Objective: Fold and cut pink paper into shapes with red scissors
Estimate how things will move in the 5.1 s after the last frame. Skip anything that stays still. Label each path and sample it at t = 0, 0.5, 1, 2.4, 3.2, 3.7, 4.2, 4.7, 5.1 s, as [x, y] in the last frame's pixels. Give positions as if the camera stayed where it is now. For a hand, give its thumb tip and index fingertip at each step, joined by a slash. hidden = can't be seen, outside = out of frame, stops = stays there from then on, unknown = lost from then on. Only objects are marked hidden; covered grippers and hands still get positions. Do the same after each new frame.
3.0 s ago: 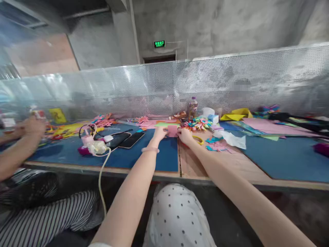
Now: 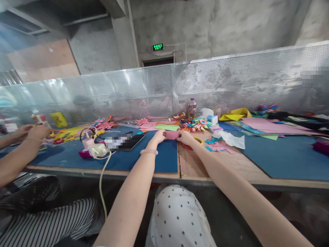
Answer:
right hand: [176, 139]/[177, 139] [177, 139]/[177, 140] [177, 139]/[177, 139] [178, 130]/[176, 127] [175, 135]/[178, 138] [175, 137]/[176, 137] [179, 136]/[177, 138] [180, 135]/[180, 138] [179, 135]/[180, 138]

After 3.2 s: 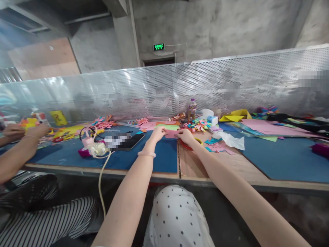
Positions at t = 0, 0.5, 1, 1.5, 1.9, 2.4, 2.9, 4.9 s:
small pink paper sheet: [171, 134] [172, 135] [172, 135] [173, 135] [173, 135] [173, 135] [172, 135] [177, 130]
left hand: [168, 134]/[167, 133] [168, 136]/[168, 135] [168, 136]/[168, 137] [168, 136]/[167, 137] [168, 136]/[167, 137] [168, 136]/[167, 137] [168, 136]/[168, 137] [173, 131]/[174, 130]
right hand: [175, 135]/[178, 138] [175, 138]/[175, 137] [178, 136]/[177, 139] [180, 136]/[179, 139] [179, 136]/[180, 139] [181, 137]/[177, 138] [179, 137]/[177, 139] [185, 125]/[183, 130]

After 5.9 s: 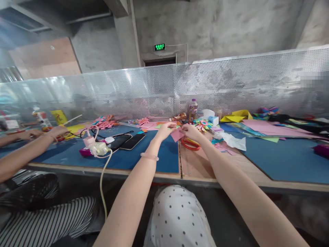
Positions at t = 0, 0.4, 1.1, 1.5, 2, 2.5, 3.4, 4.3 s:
small pink paper sheet: [177, 134] [177, 133] [174, 134] [174, 134] [174, 134] [175, 134] [175, 134] [175, 127]
left hand: [177, 128]/[177, 126] [176, 131]/[175, 129] [173, 134]/[171, 132] [173, 136]/[171, 134] [174, 136]/[172, 134] [175, 136]/[172, 135] [175, 136]/[172, 135] [173, 131]/[172, 129]
right hand: [181, 131]/[181, 133] [178, 130]/[179, 131] [176, 135]/[180, 138] [175, 136]/[180, 139] [175, 136]/[179, 139] [176, 138]/[178, 138] [177, 138]/[181, 140] [179, 130]/[180, 131]

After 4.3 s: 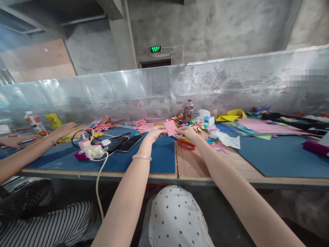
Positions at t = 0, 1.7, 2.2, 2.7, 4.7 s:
small pink paper sheet: [171, 128] [179, 125] [175, 121] [172, 120] [168, 122]
red-handled scissors: [185, 143] [185, 143] [185, 143] [185, 143] [175, 131]
left hand: [169, 132]/[168, 130] [179, 125]/[180, 135] [175, 122]/[178, 134] [171, 121]/[173, 132] [170, 122]/[175, 127]
right hand: [175, 131]/[176, 132] [178, 122]/[183, 127] [176, 119]/[179, 128] [176, 119]/[176, 125] [174, 130]/[176, 133]

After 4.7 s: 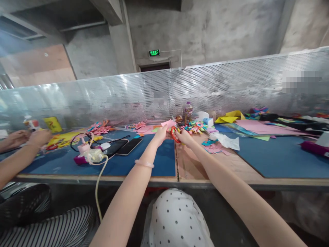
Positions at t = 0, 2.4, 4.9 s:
small pink paper sheet: [168, 125] [175, 127] [171, 139]
left hand: [169, 124]/[175, 129] [172, 127]/[171, 126] [168, 139]/[167, 137]

